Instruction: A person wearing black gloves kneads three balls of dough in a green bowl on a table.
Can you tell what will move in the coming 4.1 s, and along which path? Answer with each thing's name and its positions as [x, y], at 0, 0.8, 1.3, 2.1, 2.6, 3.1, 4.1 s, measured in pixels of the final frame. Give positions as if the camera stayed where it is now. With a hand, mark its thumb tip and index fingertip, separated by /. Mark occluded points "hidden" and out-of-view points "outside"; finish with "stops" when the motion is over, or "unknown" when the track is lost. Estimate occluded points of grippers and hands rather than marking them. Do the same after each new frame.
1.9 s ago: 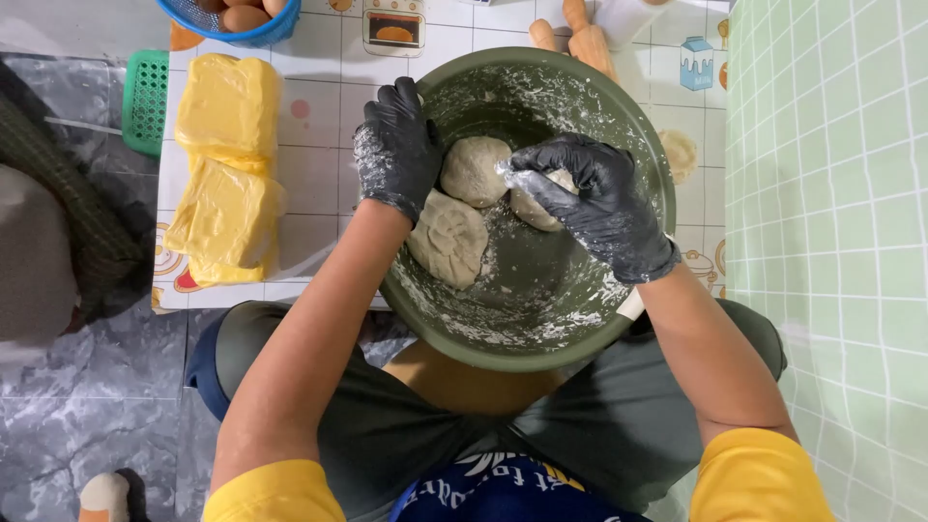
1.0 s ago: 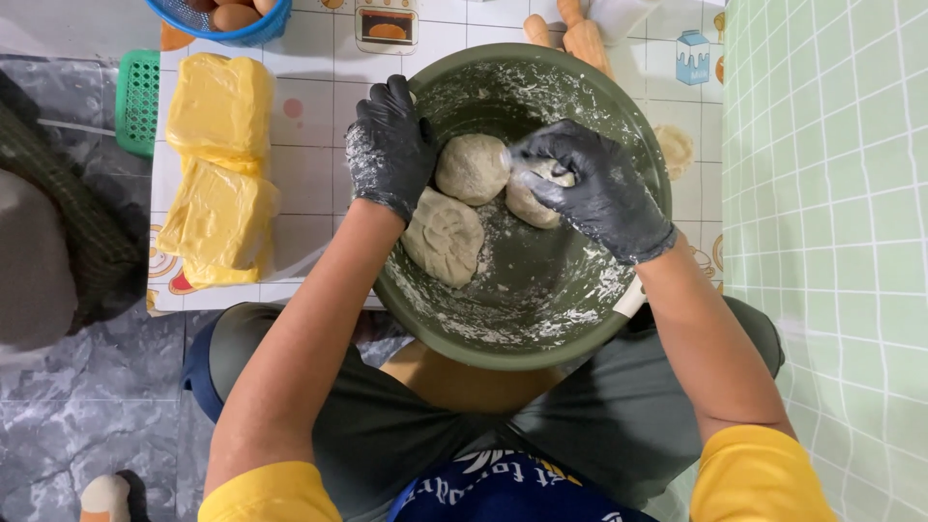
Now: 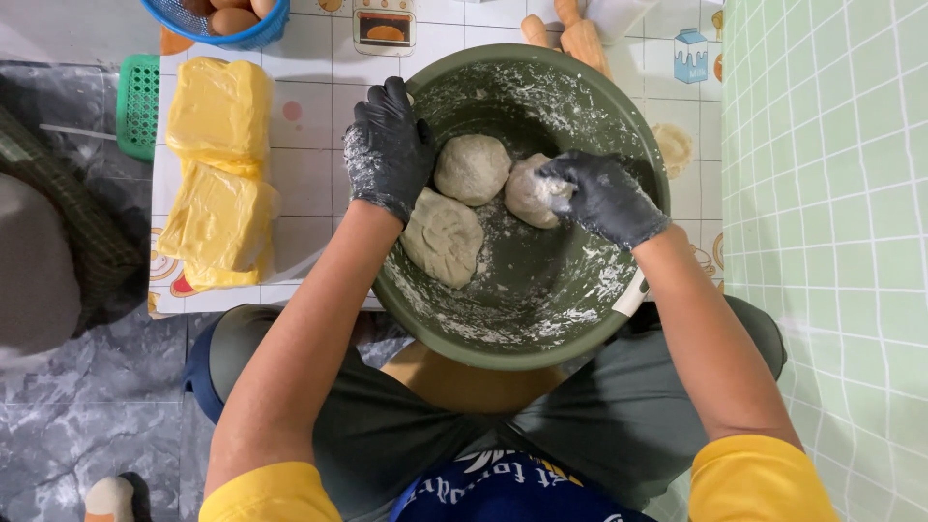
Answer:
kneaded piece of dough: [442, 238] [442, 238] [433, 260] [452, 248] [438, 258] [477, 264] [490, 268]
left hand: [423, 124]/[403, 98] [421, 126]/[403, 100] [404, 134]/[397, 83] [399, 135]/[400, 103] [401, 134]/[392, 86] [404, 133]/[399, 98] [396, 126]/[396, 95]
right hand: [560, 202]/[538, 171] [553, 180]/[553, 186] [395, 258]/[375, 241] [414, 273]/[408, 254] [417, 247]/[424, 239] [485, 262]/[479, 253] [516, 279]/[500, 270]

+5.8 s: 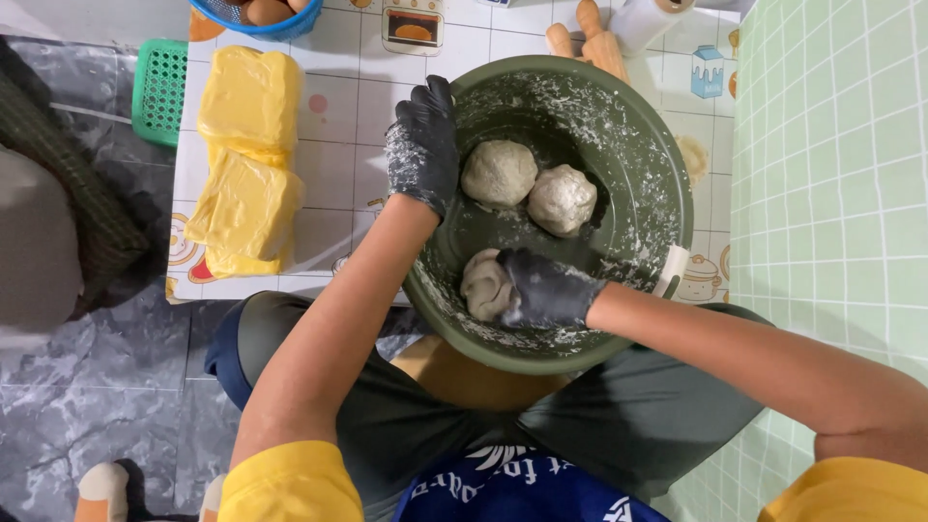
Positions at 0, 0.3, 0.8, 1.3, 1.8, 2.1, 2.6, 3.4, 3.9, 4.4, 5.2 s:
kneaded piece of dough: [487, 286] [453, 266] [487, 287] [456, 258] [473, 264] [472, 268] [478, 300] [466, 277] [445, 258] [458, 278] [472, 285]
large green bowl: [545, 215] [546, 216] [548, 215] [550, 217] [548, 219] [550, 219] [549, 226] [545, 233] [542, 233] stops
left hand: [434, 127]/[429, 83] [439, 132]/[431, 80] [440, 126]/[433, 83] [440, 132]/[439, 85] [443, 126]/[436, 88] [443, 131]/[442, 91] [443, 116]/[455, 104] [450, 136]/[455, 96] [458, 141]/[441, 94] [447, 138]/[429, 104] [446, 136]/[431, 97]
right hand: [495, 306]/[479, 277] [444, 218]/[443, 240] [514, 297]/[500, 267] [460, 224]/[453, 204] [462, 296]/[472, 296] [466, 258]/[457, 239] [487, 258]/[471, 244] [484, 263]/[478, 232] [437, 258]/[446, 218] [469, 302]/[468, 258] [472, 311]/[458, 271]

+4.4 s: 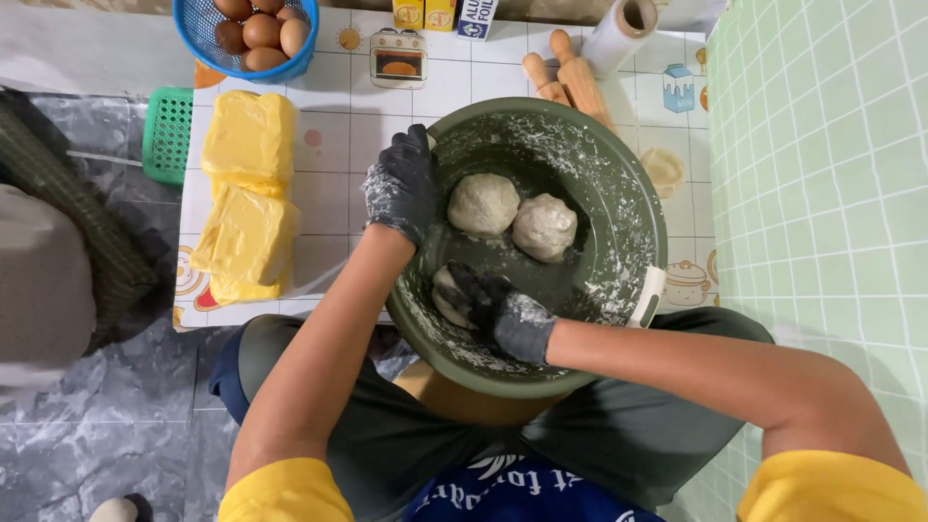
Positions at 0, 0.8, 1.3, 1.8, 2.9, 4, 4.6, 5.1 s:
kneaded piece of dough: [451, 294] [465, 300] [447, 271] [436, 275] [461, 304] [446, 263] [428, 272] [442, 298]
left hand: [434, 163]/[417, 133] [434, 162]/[419, 127] [431, 163]/[417, 126] [430, 164]/[418, 124] [438, 161]/[423, 124] [439, 156]/[422, 119] [440, 152]/[420, 120] [444, 152]/[428, 118]
right hand: [463, 316]/[460, 274] [466, 324]/[451, 287] [428, 274]/[435, 225] [437, 295]/[421, 253] [471, 314]/[454, 278] [427, 256]/[428, 224] [411, 273]/[414, 233] [447, 292]/[441, 282]

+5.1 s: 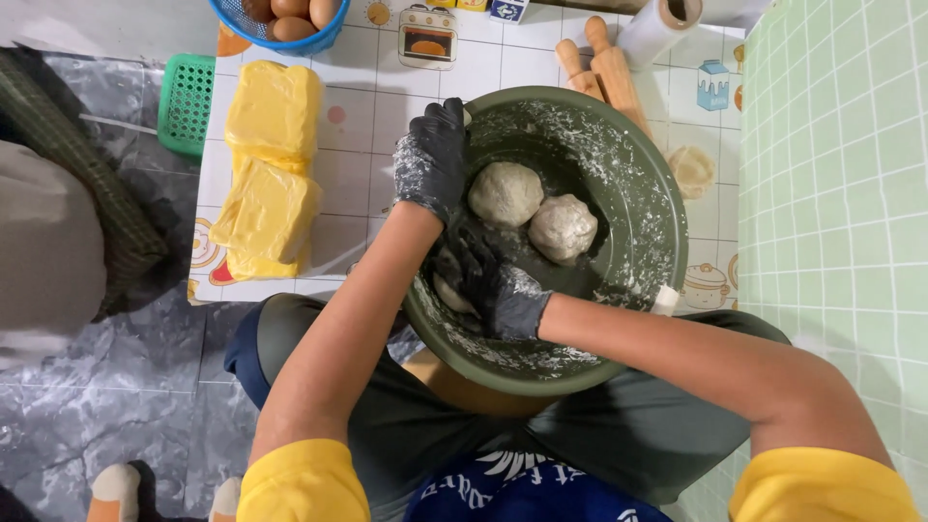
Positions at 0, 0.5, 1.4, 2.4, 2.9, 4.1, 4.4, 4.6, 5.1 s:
kneaded piece of dough: [452, 291] [456, 264] [464, 271] [449, 278] [460, 262] [463, 259] [469, 259] [461, 269] [456, 262]
right hand: [459, 286]/[452, 275] [437, 248]/[435, 225] [465, 275]/[462, 231] [447, 299]/[438, 247] [440, 260]/[446, 214] [438, 241]/[448, 215] [472, 276]/[466, 268] [466, 275]/[453, 263] [455, 269]/[439, 243]

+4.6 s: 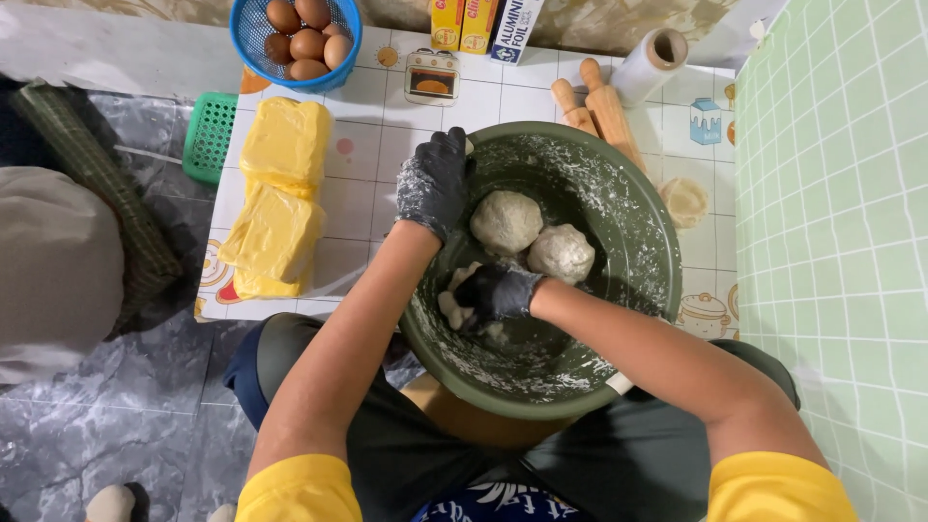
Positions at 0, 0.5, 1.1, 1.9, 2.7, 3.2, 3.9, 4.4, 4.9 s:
kneaded piece of dough: [460, 299] [454, 292] [453, 265] [461, 304] [449, 300] [450, 298] [446, 303] [452, 292] [462, 262]
right hand: [463, 305]/[452, 292] [453, 299]/[438, 273] [471, 290]/[461, 269] [453, 297]/[440, 272] [464, 324]/[451, 299] [449, 309]/[446, 263] [458, 331]/[449, 304] [460, 298]/[450, 276] [455, 283]/[463, 253]

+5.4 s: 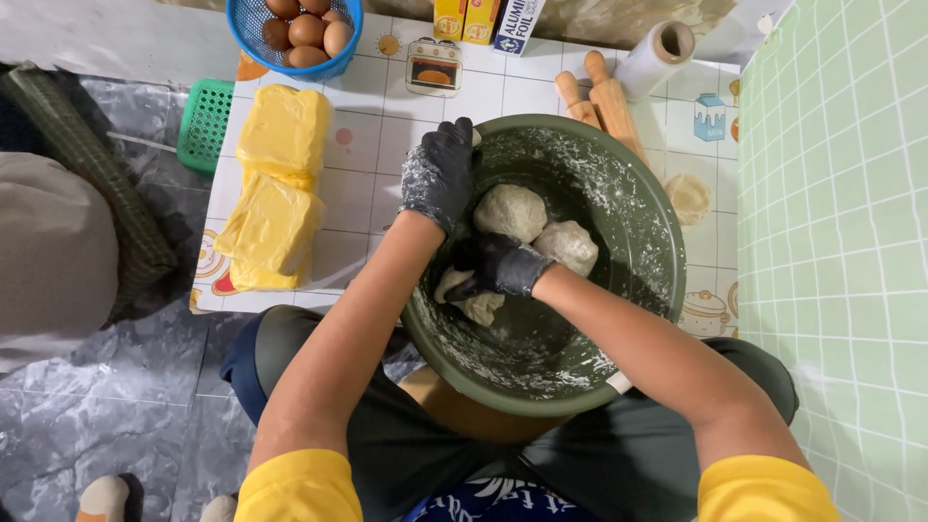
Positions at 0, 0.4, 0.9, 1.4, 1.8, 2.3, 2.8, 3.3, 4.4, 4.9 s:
kneaded piece of dough: [468, 296] [458, 295] [449, 275] [455, 304] [451, 299] [452, 272] [461, 296] [467, 312] [485, 313] [485, 317]
right hand: [458, 304]/[457, 264] [454, 315]/[450, 257] [448, 291]/[451, 259] [452, 280]/[458, 268] [439, 295]/[450, 282] [440, 287]/[449, 281] [447, 291]/[445, 281] [460, 312]/[458, 279] [456, 292]/[454, 275] [447, 295]/[448, 276]

